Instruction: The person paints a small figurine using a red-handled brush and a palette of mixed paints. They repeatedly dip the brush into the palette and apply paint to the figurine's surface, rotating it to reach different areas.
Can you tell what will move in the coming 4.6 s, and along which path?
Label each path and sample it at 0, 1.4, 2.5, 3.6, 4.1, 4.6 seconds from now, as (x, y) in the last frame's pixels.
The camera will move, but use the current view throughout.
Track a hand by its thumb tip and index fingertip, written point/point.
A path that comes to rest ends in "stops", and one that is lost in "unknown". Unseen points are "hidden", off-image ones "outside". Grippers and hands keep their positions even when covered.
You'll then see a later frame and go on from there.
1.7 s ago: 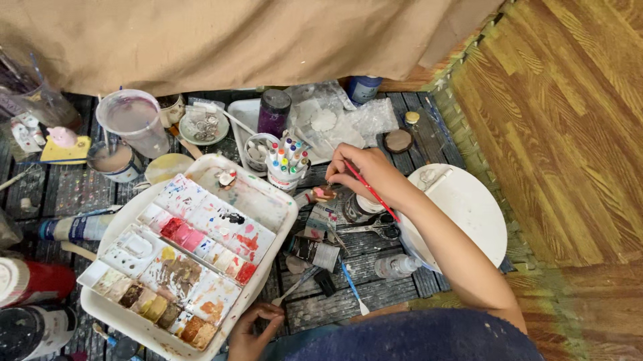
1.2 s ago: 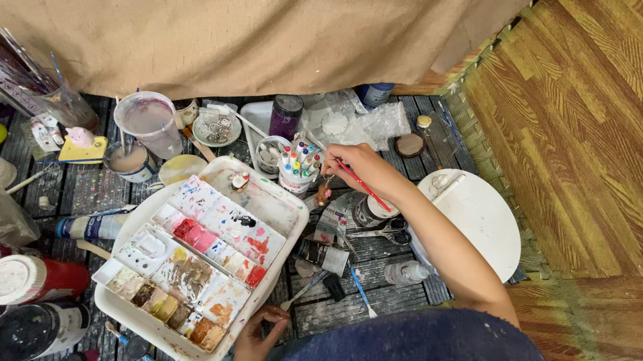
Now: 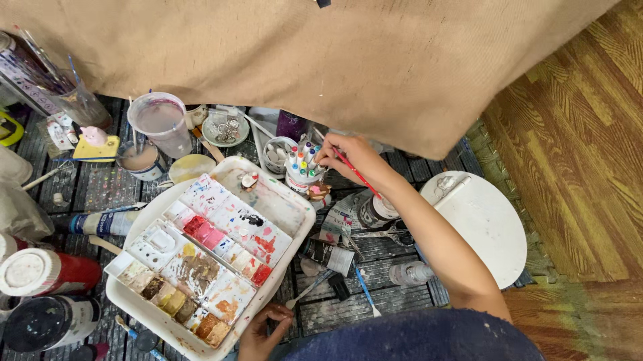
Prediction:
red-handled paintbrush: (355, 170) (270, 202) (338, 239) (327, 301) (316, 359) (333, 339)
white and brown figurine with red accents: (249, 180) (243, 187) (276, 240) (275, 322) outside outside
left hand: (288, 320)/(281, 319) (292, 323)/(287, 320) (275, 294)/(250, 269) (274, 332)/(261, 313) outside outside
right hand: (318, 161)/(335, 154) (254, 186)/(247, 181) (294, 238)/(308, 223) (294, 322)/(303, 297) outside (314, 311)/(289, 309)

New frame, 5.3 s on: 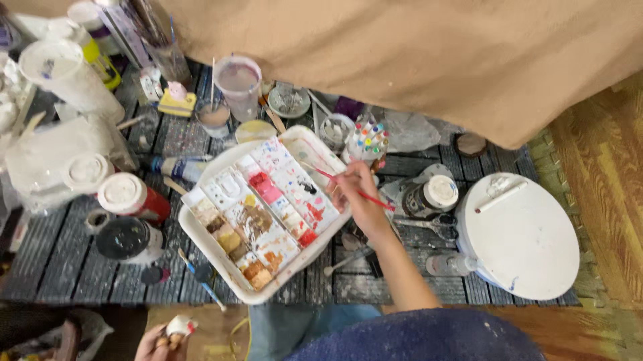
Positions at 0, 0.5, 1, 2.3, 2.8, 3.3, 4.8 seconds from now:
red-handled paintbrush: (354, 190) hidden hidden (257, 204) (252, 205) (259, 207) (259, 201)
white and brown figurine with red accents: (178, 329) (166, 318) (177, 316) (206, 307) (211, 304) (231, 301) (240, 297)
left hand: (158, 319)/(166, 300) (152, 325)/(148, 306) (167, 335)/(159, 318) (201, 322)/(194, 307) (203, 318)/(199, 301) (221, 310)/(225, 292) (229, 304)/(234, 286)
right hand: (340, 178)/(340, 175) (207, 117)/(213, 117) (202, 94)/(209, 95) (239, 212)/(235, 205) stops

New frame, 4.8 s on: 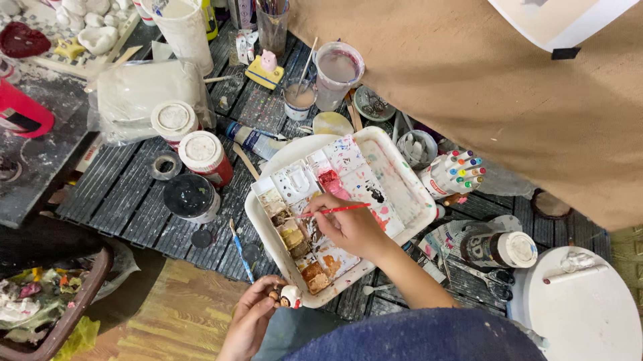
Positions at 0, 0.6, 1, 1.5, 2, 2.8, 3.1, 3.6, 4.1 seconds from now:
red-handled paintbrush: (336, 210) (389, 222) (496, 330) (418, 322) (453, 328) (434, 276) (430, 284) (425, 315) (373, 322)
white and brown figurine with red accents: (286, 296) (279, 300) (280, 317) (324, 330) (405, 234) (403, 190) (411, 190) (401, 189) (401, 189)
dark paint bottle with grey label: (430, 268) (430, 268) (430, 268) (430, 268) (430, 268) (432, 252) (429, 258) (407, 314) (356, 330)
black bottle cap: hidden hidden hidden (403, 246) (403, 246) (409, 235) (401, 256) (381, 304) (342, 326)
left hand: (272, 297)/(278, 280) (263, 302)/(272, 283) (266, 327)/(275, 304) (317, 345)/(321, 323) (415, 239)/(412, 228) (418, 188)/(402, 179) (425, 190)/(408, 171) (392, 326)/(392, 291) (351, 342)/(348, 313)
right hand: (316, 217)/(313, 211) (370, 221)/(367, 217) (484, 333)/(475, 317) (396, 315)/(415, 322) (433, 316)/(448, 327) (417, 261)/(442, 261) (419, 265)/(443, 265) (401, 325)/(426, 324) (364, 342)/(371, 336)

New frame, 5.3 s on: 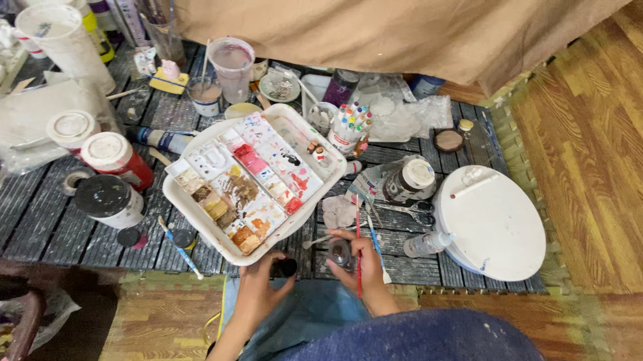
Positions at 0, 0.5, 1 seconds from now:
red-handled paintbrush: (359, 251) (335, 270) (350, 243)
dark paint bottle with grey label: (342, 254) (315, 274) (245, 281)
black bottle cap: (284, 268) (287, 251) (287, 251)
left hand: (291, 278)/(280, 256) (298, 301)/(290, 269) (250, 287)/(248, 266)
right hand: (328, 258)/(352, 252) (309, 291)/(322, 270) (355, 252)/(346, 237)

